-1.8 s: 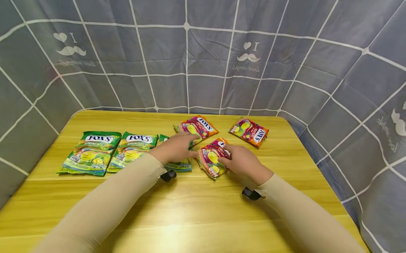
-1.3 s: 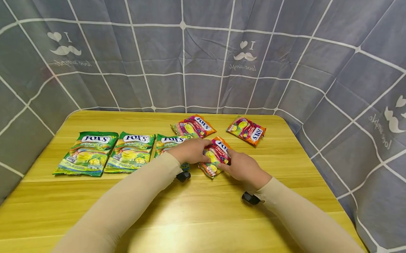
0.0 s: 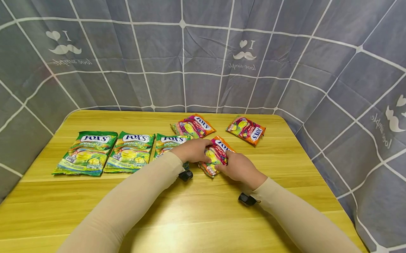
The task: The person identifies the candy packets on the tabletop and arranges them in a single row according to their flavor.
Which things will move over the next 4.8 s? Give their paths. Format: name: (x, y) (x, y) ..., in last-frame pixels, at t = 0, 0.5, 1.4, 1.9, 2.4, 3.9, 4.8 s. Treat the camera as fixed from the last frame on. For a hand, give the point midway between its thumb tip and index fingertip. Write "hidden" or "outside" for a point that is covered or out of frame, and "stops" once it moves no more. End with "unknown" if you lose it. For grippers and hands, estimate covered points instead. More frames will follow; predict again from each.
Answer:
left hand: (210, 152) (211, 152) (212, 150) (207, 152) (203, 154) (203, 155) unknown
right hand: (220, 159) (219, 159) (224, 155) (222, 150) (220, 150) stops

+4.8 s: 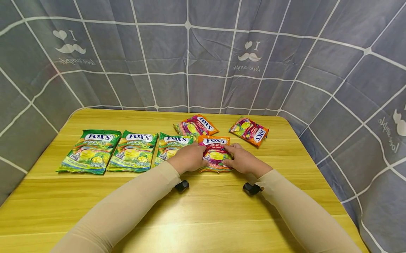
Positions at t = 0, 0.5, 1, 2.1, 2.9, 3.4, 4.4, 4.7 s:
red and orange Fox's Fruits candy packet: (215, 154) (216, 154) (216, 154) (218, 155) (232, 153) stops
red and orange Fox's Fruits candy packet: (249, 131) (249, 131) (249, 131) (249, 131) (249, 131) (253, 132) (253, 132) (255, 125)
right hand: (221, 153) (221, 153) (221, 153) (223, 152) (253, 136) (257, 137) (264, 134) (268, 128)

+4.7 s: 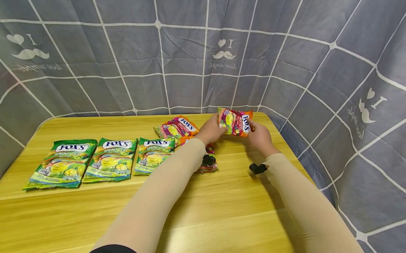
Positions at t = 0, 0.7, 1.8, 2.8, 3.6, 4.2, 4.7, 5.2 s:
red and orange Fox's Fruits candy packet: (235, 122) (238, 129) (238, 153) (238, 155) (236, 151) stops
left hand: (221, 120) (222, 123) (231, 149) (230, 153) stops
right hand: (248, 125) (253, 125) (239, 140) (239, 153) stops

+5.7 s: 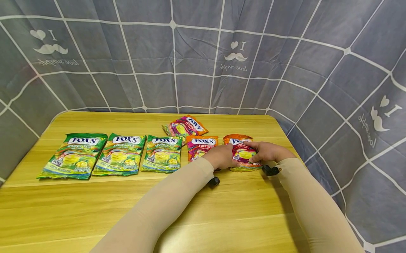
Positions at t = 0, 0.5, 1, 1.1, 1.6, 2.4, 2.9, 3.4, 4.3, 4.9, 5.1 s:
red and orange Fox's Fruits candy packet: (185, 128) (185, 128) (185, 128) (185, 128) (185, 128) (186, 127) (186, 126) (187, 124) (188, 121) (195, 108) (200, 105)
left hand: (234, 155) (234, 155) (234, 156) (233, 157) (201, 128) (176, 126) (177, 126) (178, 125) (180, 116) (187, 104) (190, 102)
right hand: (245, 152) (245, 153) (245, 152) (245, 151) (222, 134) (195, 128) (193, 127) (193, 127) (190, 130) (198, 111) (203, 108)

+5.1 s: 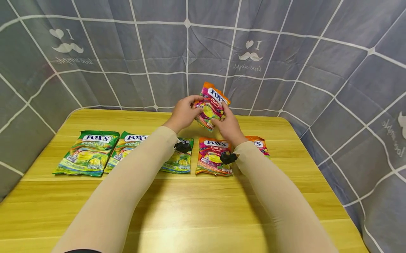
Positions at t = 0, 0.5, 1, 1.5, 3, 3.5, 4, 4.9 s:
red and orange Fox's Fruits candy packet: (212, 106) (233, 107) (260, 118) (277, 133) (287, 158) stops
left hand: (202, 103) (221, 106) (249, 119) (264, 134) (277, 161) (279, 162) stops
right hand: (214, 109) (239, 105) (269, 113) (286, 125) (289, 155) stops

